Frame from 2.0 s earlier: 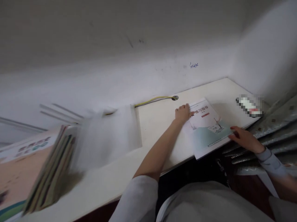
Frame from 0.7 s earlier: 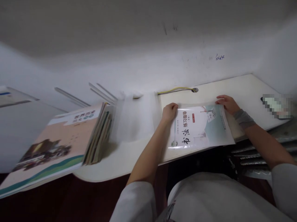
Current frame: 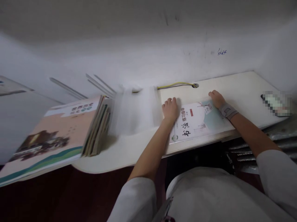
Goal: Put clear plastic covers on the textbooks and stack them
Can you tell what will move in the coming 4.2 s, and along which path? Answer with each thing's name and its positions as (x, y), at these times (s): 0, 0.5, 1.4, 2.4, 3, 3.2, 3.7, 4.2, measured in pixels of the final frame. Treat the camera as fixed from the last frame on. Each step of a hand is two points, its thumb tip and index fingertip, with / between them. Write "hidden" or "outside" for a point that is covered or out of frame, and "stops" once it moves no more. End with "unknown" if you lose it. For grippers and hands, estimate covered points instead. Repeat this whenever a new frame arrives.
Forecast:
left hand: (177, 105)/(176, 101) (199, 122)/(195, 112) (197, 112)/(195, 105) unknown
right hand: (212, 97)/(209, 97) (199, 104)/(197, 99) (193, 110)/(194, 104) (194, 107)/(193, 100) (209, 103)/(206, 101) (218, 99)/(218, 101) (214, 98)/(215, 98) (204, 105)/(204, 104)

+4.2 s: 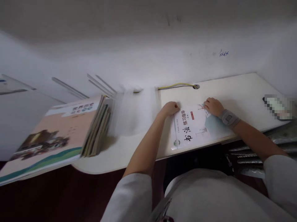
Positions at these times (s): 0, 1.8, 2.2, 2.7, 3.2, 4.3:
white and teal calligraphy textbook in clear cover: (201, 124) (238, 81) (227, 90) stops
clear plastic book cover: hidden hidden hidden (139, 114) (139, 114) (215, 105)
left hand: (178, 110)/(177, 109) (210, 91)/(209, 86) (157, 112)/(150, 107) (152, 121)/(152, 123) (142, 119)/(142, 122) (152, 131)/(153, 124)
right hand: (205, 107)/(205, 106) (229, 100)/(233, 95) (211, 108)/(212, 99) (190, 124)/(188, 117) (191, 124)/(189, 116) (221, 130)/(212, 124)

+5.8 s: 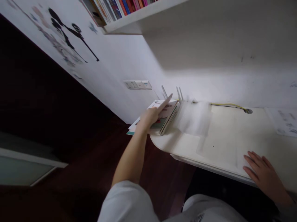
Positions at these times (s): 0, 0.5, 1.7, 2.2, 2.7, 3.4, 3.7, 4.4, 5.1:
peach history textbook: hidden (209, 108) (216, 136) (218, 134) (222, 133) (220, 134) (221, 134) (220, 134) (225, 136)
clear plastic book cover: (227, 137) (240, 140) (227, 140) (234, 138) (235, 136) (234, 137) stops
right hand: (247, 169)/(244, 159) (245, 165)/(243, 156) (231, 168)/(229, 156) (230, 168)/(228, 156) (271, 163)/(281, 153) (278, 164)/(272, 161) (280, 164)/(280, 162) (278, 166)/(276, 169) (274, 168)/(277, 163)

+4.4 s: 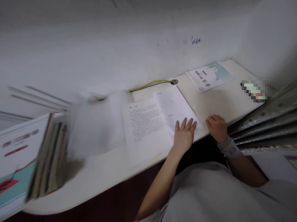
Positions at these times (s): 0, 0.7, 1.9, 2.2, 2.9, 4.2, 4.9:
peach history textbook: (159, 121) (164, 121) (167, 122) (166, 122) (168, 120) (172, 122) (175, 120)
clear plastic book cover: (170, 118) (171, 119) (170, 120) (170, 120) (170, 119) (171, 124) (173, 122)
left hand: (192, 131)/(196, 122) (202, 127)/(204, 120) (204, 130)/(206, 123) (192, 135)/(196, 126) (202, 136)/(203, 127) (131, 132)/(139, 135) (155, 140)/(154, 131)
right hand: (207, 121)/(207, 123) (205, 124)/(206, 118) (206, 124)/(206, 116) (207, 124)/(206, 117) (201, 126)/(198, 118) (196, 137)/(189, 133) (199, 129)/(192, 124)

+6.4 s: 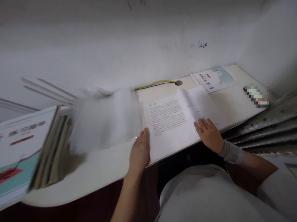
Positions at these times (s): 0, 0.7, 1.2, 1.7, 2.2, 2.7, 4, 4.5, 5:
peach history textbook: (182, 119) (184, 118) (184, 119) (187, 118) (188, 115) (205, 117) (201, 116) (201, 113) (198, 114)
left hand: (145, 145)/(146, 129) (157, 140)/(151, 131) (157, 140)/(152, 131) (147, 132)/(145, 127) (158, 110)/(154, 114) (195, 96)/(195, 97) (186, 119)/(180, 112) (186, 120)/(187, 118) (166, 135)/(162, 127)
right hand: (200, 131)/(194, 123) (200, 128)/(195, 120) (211, 120)/(207, 109) (213, 105)/(212, 95) (214, 107)/(210, 101) (218, 97)/(213, 106) (214, 104)/(212, 98) (190, 121)/(183, 110) (172, 132)/(165, 125)

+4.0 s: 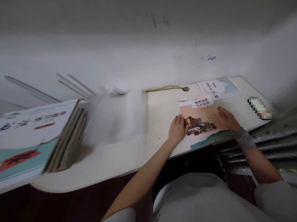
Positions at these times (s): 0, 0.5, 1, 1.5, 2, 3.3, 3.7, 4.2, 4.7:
clear plastic book cover: (178, 126) (180, 125) (178, 126) (177, 128) (176, 129) (180, 127) (180, 128) (182, 126) (185, 127)
left hand: (190, 124)/(185, 117) (191, 124)/(191, 122) (169, 137)/(167, 129) (169, 140)/(166, 131) (166, 139)/(169, 137) (165, 114)/(162, 109) (156, 108)/(158, 108) (156, 106)/(157, 104) (161, 107)/(163, 107)
right hand: (218, 112)/(216, 107) (194, 126)/(188, 115) (175, 135)/(170, 127) (173, 136)/(167, 126) (175, 144)/(175, 130) (171, 118)/(169, 110) (171, 119)/(170, 110) (175, 120)/(171, 113) (169, 122)/(164, 113)

